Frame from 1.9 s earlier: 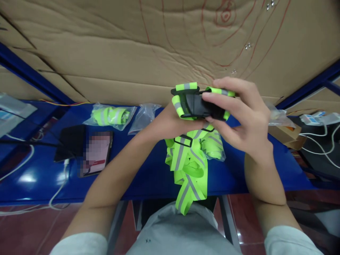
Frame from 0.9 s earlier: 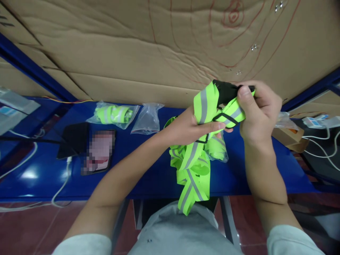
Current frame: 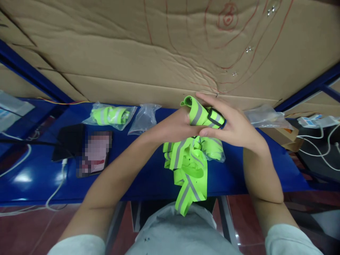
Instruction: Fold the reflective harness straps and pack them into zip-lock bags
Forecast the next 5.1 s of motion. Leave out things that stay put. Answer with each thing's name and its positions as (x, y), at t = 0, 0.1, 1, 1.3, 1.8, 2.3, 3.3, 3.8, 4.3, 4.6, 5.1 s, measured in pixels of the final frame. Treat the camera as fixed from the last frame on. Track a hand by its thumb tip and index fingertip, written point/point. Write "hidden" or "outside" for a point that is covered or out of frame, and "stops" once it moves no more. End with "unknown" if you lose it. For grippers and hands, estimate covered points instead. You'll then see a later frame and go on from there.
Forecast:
neon green reflective harness with black buckle: (203, 117) (203, 118) (212, 110) (210, 125) (204, 118) (217, 115) (205, 121) (203, 122) (203, 123) (208, 116) (223, 103)
left hand: (221, 132)/(212, 127) (219, 136)/(210, 130) (220, 138)/(223, 136) (223, 150)/(218, 159) (215, 141)/(215, 143) (213, 148)/(218, 138) (215, 145)/(212, 139) (207, 148)/(205, 144) (215, 142)/(222, 142) (218, 137)/(221, 133) (204, 136)/(211, 121)
right hand: (197, 138)/(193, 97) (196, 140)/(191, 98) (217, 100)/(214, 99) (208, 107)/(201, 106) (193, 129)/(192, 104) (211, 104)/(216, 99) (201, 128)/(196, 102) (190, 133)/(191, 109) (198, 115)/(199, 112) (204, 109)/(205, 99) (228, 93)/(229, 85)

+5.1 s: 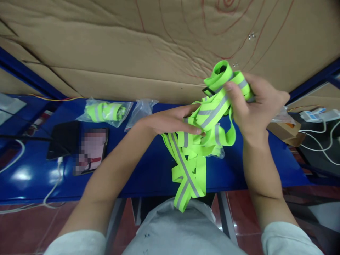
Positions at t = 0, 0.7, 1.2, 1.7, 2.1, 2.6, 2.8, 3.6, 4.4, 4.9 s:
neon green reflective harness with black buckle: (222, 96) (233, 90) (225, 91) (220, 94) (217, 98) (214, 101) (207, 109) (210, 105) (218, 104) (194, 134)
left hand: (202, 131)/(210, 116) (194, 94)/(196, 96) (203, 112)/(211, 108) (208, 126)/(209, 126) (205, 117)/(201, 119) (213, 110)/(205, 93) (206, 128)/(209, 108) (204, 129)/(207, 123) (216, 136)/(217, 130) (196, 144)/(189, 116)
right hand: (228, 84)/(229, 76) (245, 69)/(244, 72) (232, 75)/(234, 77) (226, 78)/(229, 79) (223, 80)/(228, 79) (216, 86)/(219, 81) (204, 104)/(211, 88) (211, 93)/(212, 87) (217, 92)/(221, 84) (195, 115)/(193, 119)

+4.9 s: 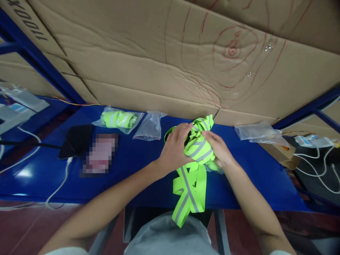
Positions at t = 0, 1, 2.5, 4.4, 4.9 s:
neon green reflective harness with black buckle: (199, 148) (191, 154) (190, 156) hidden hidden
clear zip-lock bag: (150, 126) (150, 126) (166, 130) hidden hidden
left hand: (199, 157)/(196, 131) (202, 156)/(188, 147) (161, 144)/(163, 145) unknown
right hand: (201, 132)/(198, 134) (187, 165)/(193, 147) (185, 163)/(189, 149) unknown

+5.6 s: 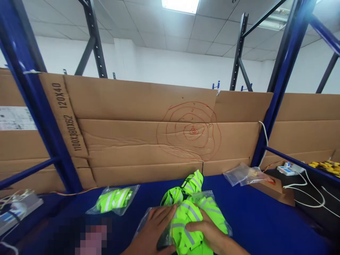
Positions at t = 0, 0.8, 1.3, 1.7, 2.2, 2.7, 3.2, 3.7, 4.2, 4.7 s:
neon green reflective harness with black buckle: (187, 223) (183, 211) (181, 217) (181, 226) (186, 220) (182, 238) (184, 221) (189, 254) outside outside
clear zip-lock bag: (151, 223) (159, 214) (151, 220) (152, 223) (155, 220) (152, 220) (155, 212) (168, 219) (161, 233) (160, 242)
left hand: (173, 244)/(177, 206) (173, 236)/(174, 195) (174, 244)/(169, 196) outside/(176, 201) (177, 253)/(172, 198) (168, 231)/(172, 199) (175, 231)/(174, 193) (176, 235)/(176, 205) (177, 241)/(180, 217) (174, 241)/(183, 220)
right hand: (187, 226)/(184, 206) (184, 215)/(182, 194) (180, 220)/(182, 200) (179, 238)/(177, 211) (189, 223)/(185, 200) (185, 244)/(178, 213) (183, 224)/(183, 199) outside/(179, 226) outside/(172, 242) outside/(172, 254)

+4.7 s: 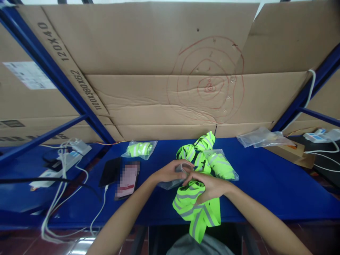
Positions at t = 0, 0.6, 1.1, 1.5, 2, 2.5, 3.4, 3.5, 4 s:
neon green reflective harness with black buckle: (189, 199) (192, 196) (193, 182) (202, 172) (202, 156) (196, 166) (196, 170) (196, 168) (196, 167)
clear zip-lock bag: (175, 178) (174, 178) (185, 159) (183, 156) (181, 165) (173, 164) stops
left hand: (186, 179)/(194, 167) (186, 177)/(194, 165) (181, 177)/(185, 148) (179, 165)/(182, 146) (190, 179)/(188, 150) (190, 186)/(188, 153) (191, 181)/(190, 158) (192, 182)/(190, 156) (192, 174)/(192, 152)
right hand: (198, 209)/(185, 186) (197, 204)/(185, 183) (196, 188)/(189, 171) (207, 178)/(201, 159) (202, 155)/(206, 144) (193, 166)/(196, 153) (193, 171)/(191, 160) (192, 167)/(192, 157) (191, 165)/(193, 150)

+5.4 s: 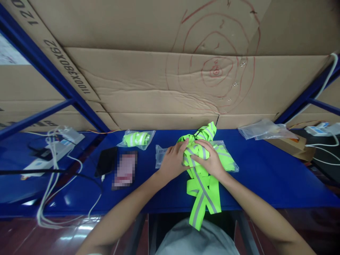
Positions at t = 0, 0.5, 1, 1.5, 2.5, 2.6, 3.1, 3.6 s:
neon green reflective harness with black buckle: (195, 157) (197, 158) (195, 159) (197, 155) (197, 158) (197, 158) (192, 158) (191, 162)
left hand: (193, 165)/(188, 140) (194, 171)/(192, 143) (194, 172)/(191, 142) (193, 176)/(189, 140) (192, 175)/(194, 146) (192, 172)/(196, 147) (183, 155)/(187, 141) (182, 159)/(189, 153)
right hand: (192, 154)/(194, 142) (191, 157)/(193, 152) (193, 162)/(191, 148) (194, 156)/(194, 146) (192, 161)/(193, 148) (192, 159)/(194, 146) (201, 163)/(189, 157) (190, 171)/(187, 157)

